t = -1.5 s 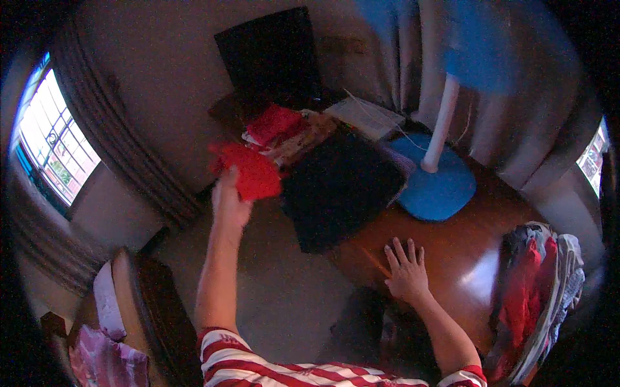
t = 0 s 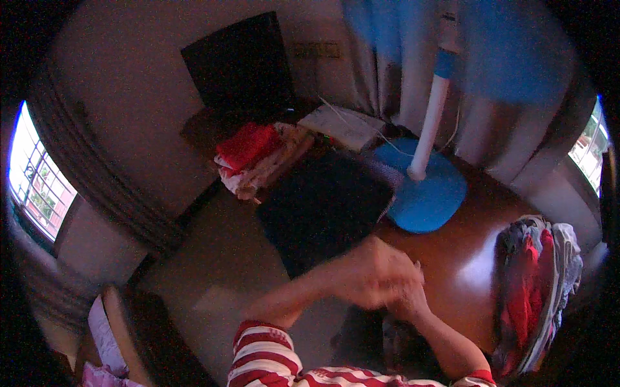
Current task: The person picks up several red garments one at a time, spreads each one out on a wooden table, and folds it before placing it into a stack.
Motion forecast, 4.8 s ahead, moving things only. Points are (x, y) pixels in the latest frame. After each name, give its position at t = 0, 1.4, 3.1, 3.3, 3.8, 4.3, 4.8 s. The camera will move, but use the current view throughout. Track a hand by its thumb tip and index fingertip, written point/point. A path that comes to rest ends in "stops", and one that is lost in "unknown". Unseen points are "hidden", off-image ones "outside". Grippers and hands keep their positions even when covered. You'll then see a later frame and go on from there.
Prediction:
pinkish-red briefs: (547, 244) (537, 266) (459, 339) (461, 337) (458, 340) (474, 355) (460, 362)
left hand: (402, 280)/(412, 271) (473, 332)/(477, 331) (427, 306)/(427, 301) (419, 306)/(420, 299) (421, 307)/(424, 303) (447, 339)/(446, 323) (454, 341)/(456, 338)
right hand: (380, 292)/(382, 265) (531, 290)/(533, 289) (492, 339)/(492, 334) (496, 339)/(496, 334) (496, 338)/(496, 334) (483, 346)/(482, 337) (475, 342)/(476, 333)

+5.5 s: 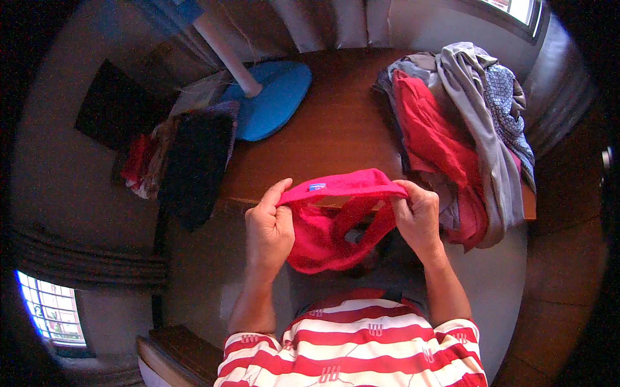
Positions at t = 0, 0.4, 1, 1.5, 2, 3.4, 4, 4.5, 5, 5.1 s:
pinkish-red briefs: (334, 221) (356, 245) (336, 205) (332, 200) (329, 186) (355, 184) (345, 183) (338, 185) (331, 182) (331, 181)
left hand: (282, 203)/(288, 180) (340, 223)/(342, 174) (245, 188)/(265, 159) (230, 171)/(237, 166) (228, 175)/(249, 157) (274, 223)/(285, 204) (275, 222)/(284, 200) (273, 219)/(271, 210) (277, 215)/(271, 212) (277, 216)/(272, 211)
right hand: (394, 193)/(392, 185) (352, 221)/(342, 202) (409, 186)/(393, 161) (450, 151)/(441, 134) (412, 162)/(409, 159) (425, 216)/(425, 212) (371, 196)/(378, 180) (358, 166)/(365, 153) (353, 135)/(370, 123) (353, 135)/(369, 126)

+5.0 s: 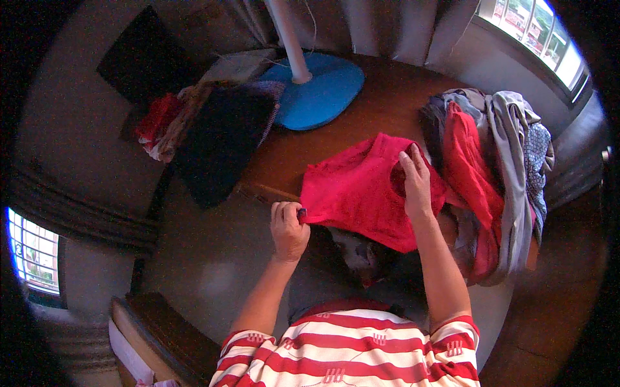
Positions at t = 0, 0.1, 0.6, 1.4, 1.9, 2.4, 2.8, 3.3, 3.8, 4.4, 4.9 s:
pinkish-red briefs: (366, 192) (366, 191) (368, 195) (382, 200) (375, 193) (378, 189) (380, 190) (383, 189) (379, 178) (375, 185) (370, 187)
left hand: (301, 212)/(298, 207) (301, 212)/(299, 206) (302, 223)/(305, 207) (377, 152)/(378, 145) (351, 133)/(350, 133) (365, 132)/(361, 130) (377, 148)/(379, 141) (388, 129)/(385, 126) (392, 192)/(387, 161) (334, 175)/(323, 150) (293, 211)/(297, 209)
right hand: (400, 152)/(413, 144) (400, 152)/(411, 146) (393, 212)/(403, 200) (402, 216)/(409, 215) (419, 200)/(426, 200) (398, 222)/(410, 193) (398, 246)/(414, 214) (414, 240)/(413, 221) (395, 224)/(406, 196) (399, 227)/(429, 196) (422, 247)/(416, 216)

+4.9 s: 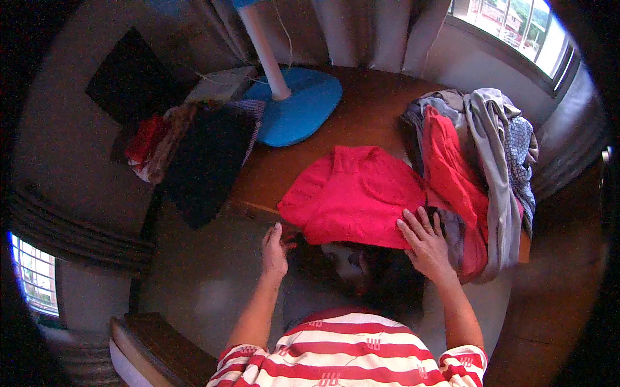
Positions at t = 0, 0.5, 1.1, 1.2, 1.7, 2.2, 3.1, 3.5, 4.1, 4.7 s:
pinkish-red briefs: (353, 197) (349, 212) (357, 204) (352, 195) (348, 188) (346, 188) (350, 188) (355, 189) (371, 180) (373, 196)
left hand: (279, 226)/(284, 223) (285, 234)/(275, 214) (270, 213)/(282, 195) (280, 197)/(285, 186) (282, 177)/(282, 172) (326, 185)/(313, 162) (342, 218)/(347, 196) (341, 220)/(362, 213) (349, 184)/(357, 180) (338, 177)/(343, 155)
right hand: (409, 251)/(400, 222) (423, 243)/(422, 235) (432, 185)/(433, 181) (424, 169)/(425, 167) (408, 169)/(413, 156) (363, 196)/(383, 167) (373, 219)/(374, 192) (375, 221)/(377, 194) (377, 191)/(380, 180) (423, 177)/(418, 182)

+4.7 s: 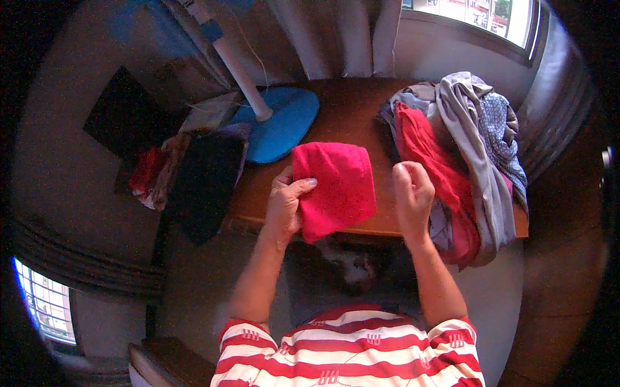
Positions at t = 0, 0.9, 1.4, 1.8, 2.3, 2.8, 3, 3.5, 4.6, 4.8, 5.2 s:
pinkish-red briefs: (335, 189) (332, 213) (294, 236) (146, 212) (96, 184) (153, 161) (148, 159) (143, 190) stops
red boxer shorts: (429, 153) (429, 153) (429, 153) (429, 153) (429, 153) (429, 153) (429, 153) (429, 153) (423, 158) (415, 154) (408, 149)
left hand: (314, 180)/(317, 160) (312, 221)/(326, 181) (295, 217)/(327, 205) (174, 206)/(188, 192) (106, 171)/(96, 172) (160, 178)/(152, 173) (155, 182)/(148, 178) (220, 171)/(226, 168) unknown
right hand: (394, 168)/(391, 174) (365, 196)/(376, 164) (352, 205)/(346, 192) (287, 205)/(292, 178) (278, 220)/(264, 193) (283, 227)/(269, 198) (271, 221)/(256, 191) (259, 222)/(247, 192) (434, 166)/(447, 163) (427, 164)/(442, 142) (420, 163)/(432, 150)

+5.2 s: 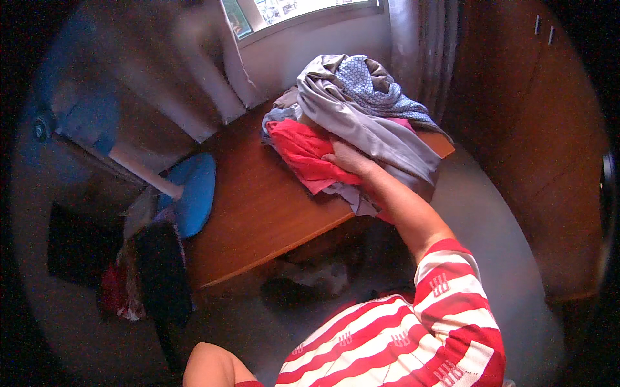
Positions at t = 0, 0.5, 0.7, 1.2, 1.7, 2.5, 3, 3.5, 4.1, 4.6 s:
red boxer shorts: (305, 152) (307, 149) (307, 151) (308, 153) (306, 147) (225, 141) (214, 167) (219, 177) (264, 211) (264, 209)
right hand: (321, 157)/(329, 140) (320, 154)/(327, 123) (320, 159)/(326, 124) (321, 149)/(325, 128) (321, 120)/(321, 116) (290, 116)/(290, 106) (285, 95)/(298, 86) (298, 103)/(308, 96) (327, 203)/(333, 201) (334, 197)/(340, 189)

